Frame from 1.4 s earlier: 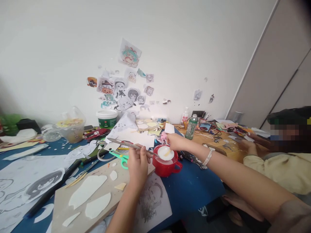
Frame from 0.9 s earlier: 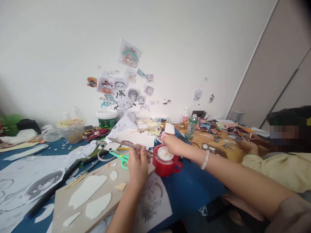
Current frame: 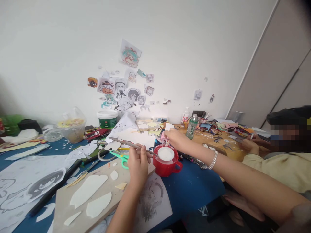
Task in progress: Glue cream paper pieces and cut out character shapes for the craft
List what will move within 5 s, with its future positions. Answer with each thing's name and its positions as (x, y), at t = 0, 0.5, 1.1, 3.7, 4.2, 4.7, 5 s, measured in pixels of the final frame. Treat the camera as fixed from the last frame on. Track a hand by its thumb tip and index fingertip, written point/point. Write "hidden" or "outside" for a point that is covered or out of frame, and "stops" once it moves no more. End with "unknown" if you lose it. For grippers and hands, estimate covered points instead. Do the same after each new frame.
metal ladle: (140, 148) (140, 148) (139, 148) hidden hidden hidden (150, 143)
right hand: (171, 138)/(166, 139) (175, 140)/(171, 140) (168, 145)/(167, 149) (143, 156)/(136, 161) (140, 155)/(134, 162) (126, 155)/(123, 160) (86, 173)/(84, 176)

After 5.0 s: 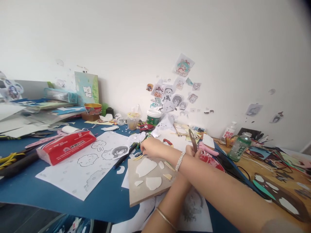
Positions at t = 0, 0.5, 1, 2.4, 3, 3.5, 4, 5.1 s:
thin cream paper strip: (139, 157) (139, 157) (138, 156) (130, 157) (128, 154) (131, 152) (193, 153) (207, 162)
curved cream paper piece: (137, 159) hidden hidden (139, 160) (133, 170) stops
right hand: (145, 152)/(143, 154) (142, 155)/(139, 158) (143, 152)/(140, 155) (133, 156)/(135, 157) (131, 154)/(132, 156) (139, 153)/(138, 155) (199, 152)/(200, 156) (211, 156)/(212, 160)

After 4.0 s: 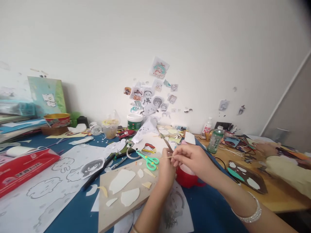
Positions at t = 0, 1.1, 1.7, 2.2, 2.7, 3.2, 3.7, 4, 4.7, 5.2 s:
thin cream paper strip: (168, 157) (188, 161) hidden hidden hidden hidden (196, 167) (199, 166) (198, 164) (201, 166)
left hand: (175, 152)/(172, 155) (173, 151)/(171, 155) (173, 151)/(170, 155) (173, 151)/(170, 155) (173, 151)/(170, 155) (172, 151)/(170, 154) (169, 148)/(167, 153) stops
right hand: (173, 156)/(174, 160) (190, 155)/(191, 159) (188, 152)/(188, 153) (188, 155)/(186, 154) (187, 154)/(187, 155) (192, 151)/(192, 154) (197, 162)/(199, 167) (203, 162)/(205, 166) (199, 163)/(202, 167) (204, 168)/(208, 172)

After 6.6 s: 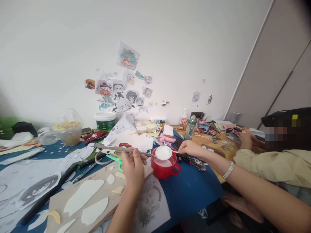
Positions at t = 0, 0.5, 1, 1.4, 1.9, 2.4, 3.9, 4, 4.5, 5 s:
metal ladle: (132, 151) (140, 152) (142, 151) (143, 147) (145, 147) (145, 147) (142, 150) (142, 150) (139, 151) (140, 152)
thin cream paper strip: (175, 151) (176, 140) hidden hidden hidden hidden (99, 176) stops
curved cream paper piece: (55, 216) (55, 216) (55, 216) (55, 216) (55, 216) (55, 216) (131, 161) (149, 148) (163, 152) hidden
left hand: (136, 148)/(135, 151) (141, 148)/(140, 152) (146, 150)/(144, 154) (148, 149)/(145, 152) (149, 148)/(147, 152) (149, 149)/(147, 151) (144, 149)/(143, 151) stops
right hand: (181, 153)/(182, 155) (180, 140)/(182, 144) (106, 174)/(102, 179) (94, 166)/(91, 171) (102, 176)/(100, 182) (83, 182)/(86, 185) (138, 154)/(137, 157) (156, 143)/(155, 146) (164, 149)/(165, 152) (166, 154)/(167, 158)

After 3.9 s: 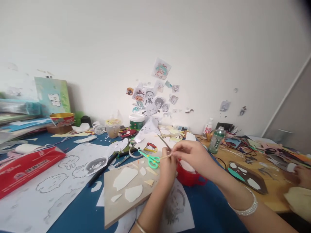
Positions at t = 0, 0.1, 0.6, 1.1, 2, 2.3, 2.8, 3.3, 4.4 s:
curved cream paper piece: (166, 157) (179, 149) (188, 157) hidden hidden hidden (199, 165) (195, 163) (198, 159)
right hand: (173, 152)/(172, 154) (186, 146)/(185, 149) (190, 154)/(190, 157) (192, 160)/(192, 164) (189, 156)/(191, 159) (192, 158)/(195, 162) (200, 158)/(203, 162) (198, 162)/(200, 165) (201, 155)/(202, 160)

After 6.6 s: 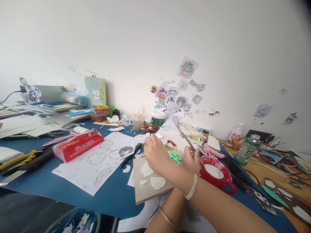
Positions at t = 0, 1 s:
right hand: (149, 150)/(147, 154) (205, 165)/(202, 175)

